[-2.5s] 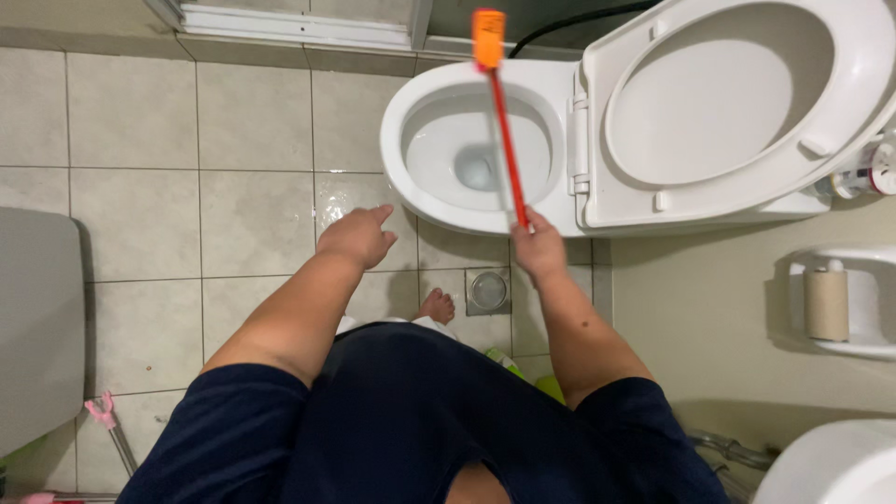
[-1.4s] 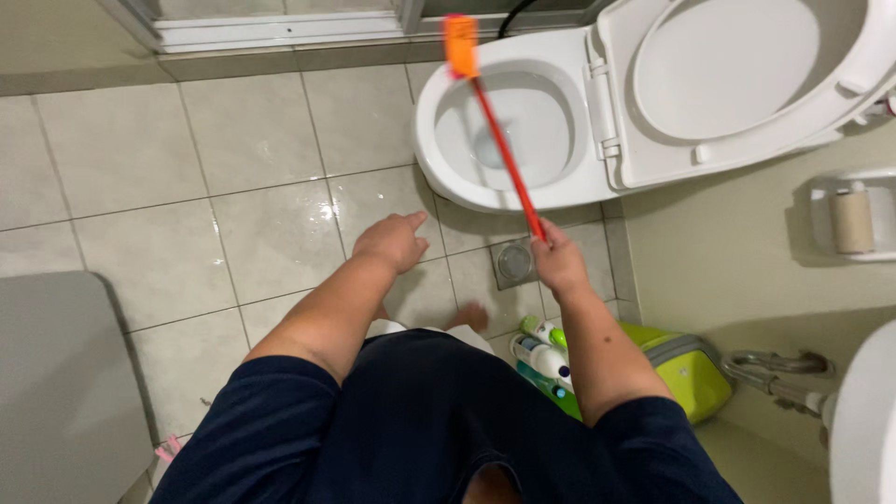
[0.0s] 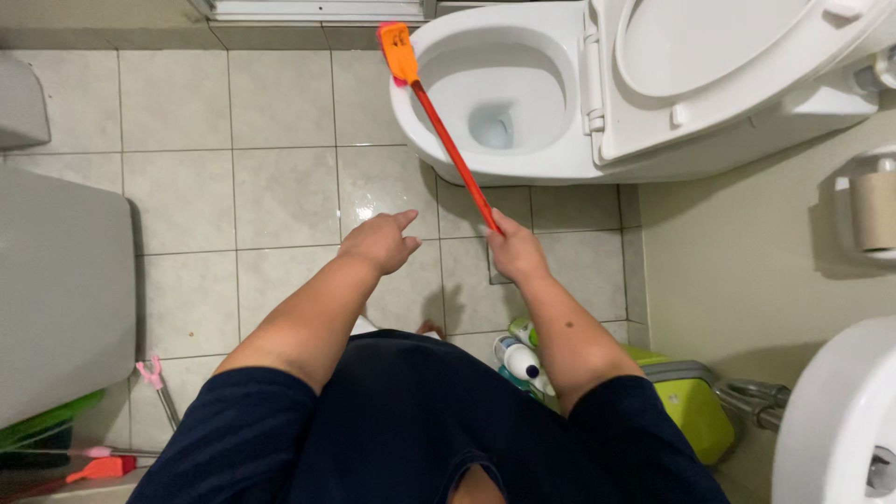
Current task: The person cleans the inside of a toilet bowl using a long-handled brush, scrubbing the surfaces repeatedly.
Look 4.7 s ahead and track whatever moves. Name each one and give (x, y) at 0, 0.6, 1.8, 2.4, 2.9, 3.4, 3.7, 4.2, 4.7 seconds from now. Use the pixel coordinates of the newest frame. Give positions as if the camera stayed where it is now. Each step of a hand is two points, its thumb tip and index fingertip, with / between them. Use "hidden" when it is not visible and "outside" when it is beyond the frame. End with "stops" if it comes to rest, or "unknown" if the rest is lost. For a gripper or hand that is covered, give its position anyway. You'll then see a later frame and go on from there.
red long-handled toilet brush with orange head: (441, 133) (476, 187) (484, 231) (463, 204) (581, 211) (571, 225) (583, 242) (597, 164) (608, 104)
left hand: (415, 241)/(413, 211) (403, 260)/(411, 230) (385, 256)/(395, 225) (381, 250)/(392, 221) (379, 252)/(386, 221) (392, 262)/(402, 230) (400, 260)/(409, 228) (429, 249)/(430, 218) (441, 219)/(444, 191)
right hand: (491, 234)/(494, 210) (494, 307)/(504, 285) (490, 357)/(506, 333) (483, 330)/(496, 312) (564, 316)/(581, 304) (552, 341)/(568, 328) (557, 354)/(575, 341) (596, 274)/(612, 260) (605, 216)/(619, 202)

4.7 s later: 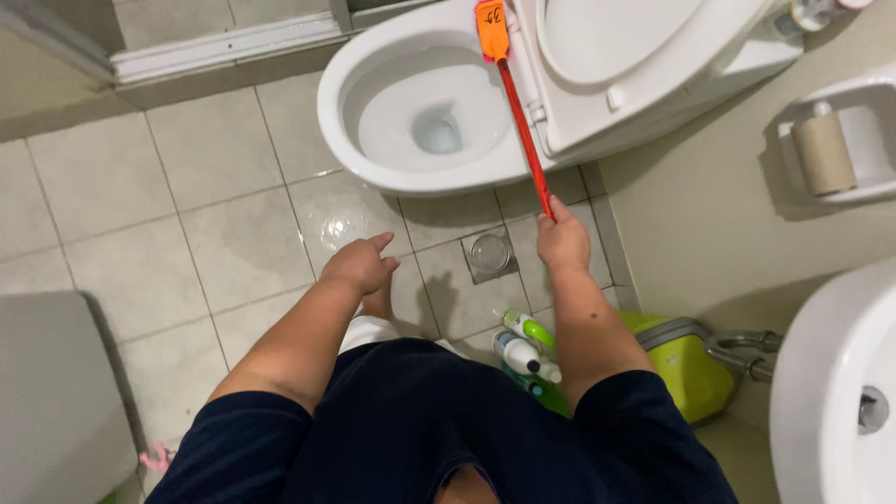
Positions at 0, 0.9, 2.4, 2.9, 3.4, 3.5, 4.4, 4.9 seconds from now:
red long-handled toilet brush with orange head: (518, 112) (460, 107) (562, 132) (555, 163) (519, 155) (484, 163) (482, 190) (453, 191)
left hand: (393, 264)/(388, 234) (410, 190)/(412, 167) (425, 235)/(424, 205) (414, 215)/(419, 192) (375, 203)/(379, 179) (372, 203)/(373, 179) (411, 229)/(404, 204) (396, 243)/(387, 215)
right hand: (544, 216)/(553, 198) (516, 220)/(522, 209) (625, 224)/(623, 204) (654, 213)/(646, 201) (612, 182)/(625, 186) (571, 180)/(599, 184) (575, 208)/(589, 213) (532, 243)/(526, 235)

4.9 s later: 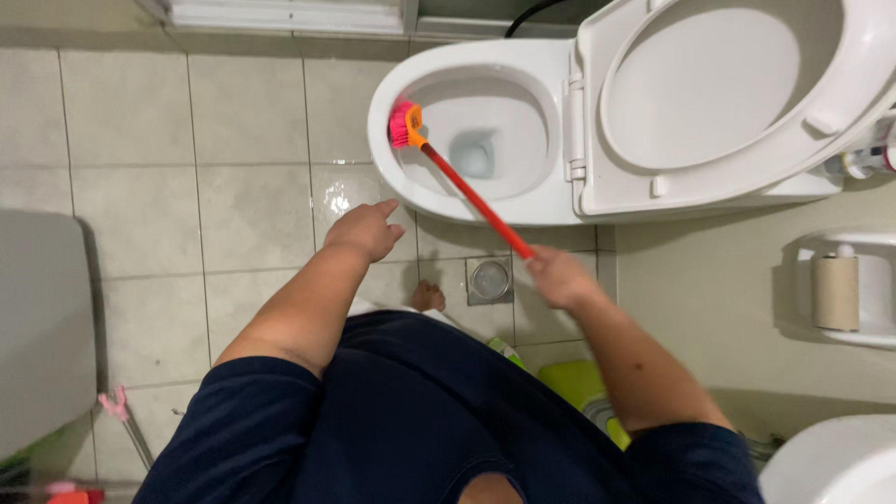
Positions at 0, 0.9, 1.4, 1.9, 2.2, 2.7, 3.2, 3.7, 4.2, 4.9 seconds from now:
red long-handled toilet brush with orange head: (466, 189) (434, 178) (513, 155) (544, 183) (484, 145) (447, 198) (448, 202) (438, 171) (450, 163) (481, 182)
left hand: (399, 229)/(396, 199) (337, 205)/(337, 177) (345, 207)/(346, 178) (330, 207)/(328, 178) (327, 209)/(325, 180) (343, 209)/(344, 181) (339, 213)/(339, 185) (344, 221)/(343, 191) stops
right hand: (533, 258)/(528, 248) (437, 241)/(436, 231) (513, 202)/(509, 200) (564, 226)/(554, 226) (485, 194)/(480, 194) (483, 288)/(483, 264) (497, 288)/(501, 254) (470, 260)/(478, 227) (477, 246)/(481, 217) (483, 248)/(494, 228)

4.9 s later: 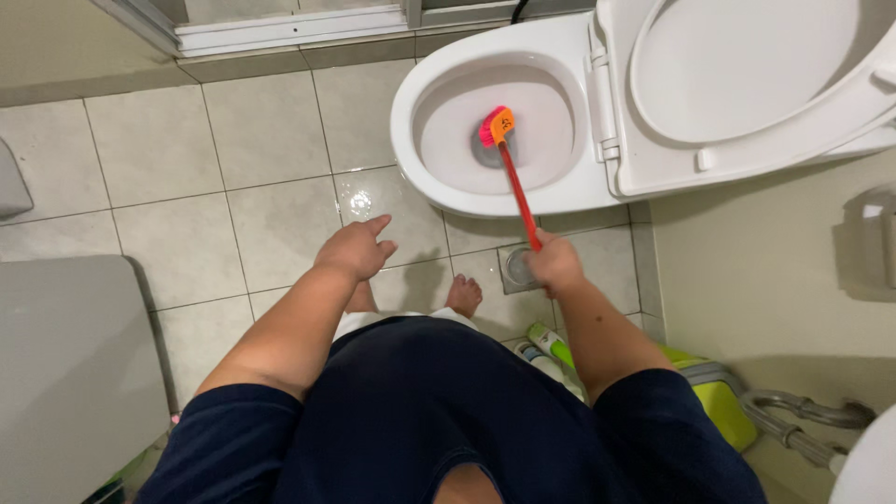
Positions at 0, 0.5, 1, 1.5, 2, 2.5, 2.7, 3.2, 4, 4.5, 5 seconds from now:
red long-handled toilet brush with orange head: (517, 186) (461, 189) (496, 172) (487, 158) (513, 154) (476, 171) (496, 169) (503, 151) (577, 172) (568, 164) (569, 125)
left hand: (389, 244)/(385, 214) (386, 244)/(380, 215) (370, 250)/(362, 222) (377, 250)/(369, 221) (376, 252)/(368, 223) (377, 254)/(369, 224) (373, 255)/(365, 225) (381, 252)/(373, 224) (363, 216)/(363, 192) (346, 222)/(347, 198) (398, 220)/(394, 193)
right hand: (526, 253)/(534, 230) (505, 274)/(507, 238) (505, 256)/(518, 227) (506, 241)/(515, 210) (502, 230)/(520, 209) (500, 255)/(509, 227) (510, 248)/(520, 222) (541, 235)/(540, 209) (625, 227)/(620, 218) (612, 211)/(615, 215) (649, 183)/(630, 169)

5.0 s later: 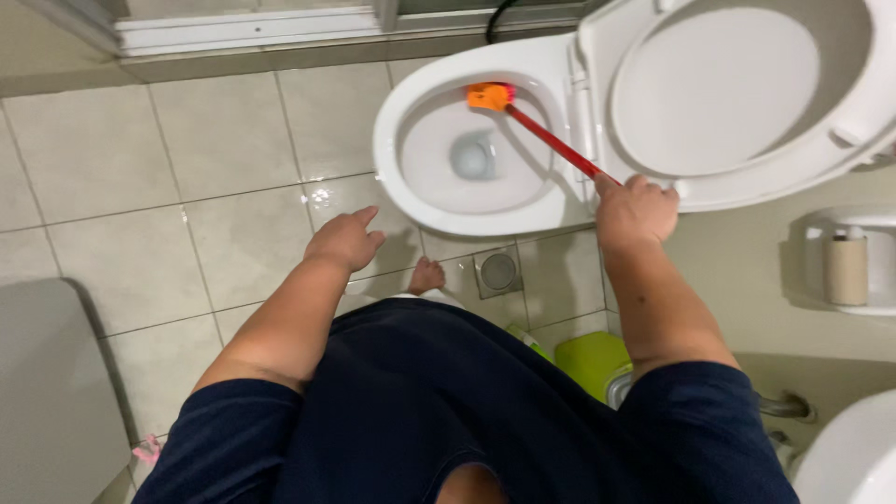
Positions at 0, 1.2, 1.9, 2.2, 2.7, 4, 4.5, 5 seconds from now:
red long-handled toilet brush with orange head: (549, 139) (527, 198) (507, 188) (475, 177) (458, 184) (445, 187) (498, 184) (481, 171)
left hand: (381, 234)/(373, 204) (361, 187)/(364, 161) (338, 192)/(340, 169) (353, 192)/(357, 167) (353, 196)/(356, 170) (339, 205)/(337, 182) stops
right hand: (624, 199)/(604, 183) (586, 237)/(584, 236) (562, 222)/(560, 226) (529, 224)/(530, 226) (511, 243)/(514, 238) (427, 261)/(444, 240) (476, 255)/(494, 242) (451, 227)/(470, 218)

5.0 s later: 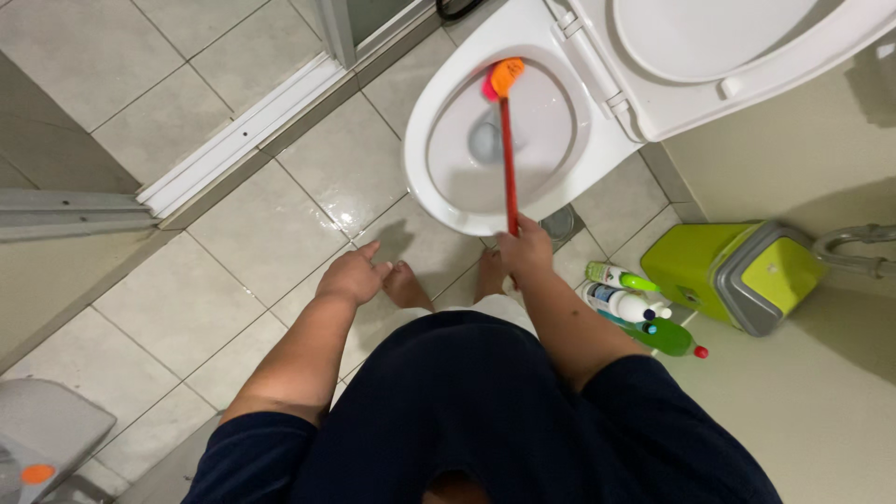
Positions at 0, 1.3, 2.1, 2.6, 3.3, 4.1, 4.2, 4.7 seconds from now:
red long-handled toilet brush with orange head: (508, 164) (581, 181) (499, 211) (548, 142) (480, 217) (491, 168) (471, 179) (486, 164)
left hand: (387, 267)/(376, 240) (388, 257)/(377, 231) (406, 259)/(397, 227) (418, 272)/(403, 245) (442, 276)/(420, 245) (410, 307)/(388, 282) (411, 302)/(390, 276) (412, 285)/(391, 259)
right hand: (501, 233)/(515, 214) (634, 241)/(625, 224) (534, 275)/(536, 252) (600, 200)/(596, 195) (533, 278)/(523, 249) (498, 238)/(501, 214) (491, 248)/(489, 224) (501, 234)/(500, 210)

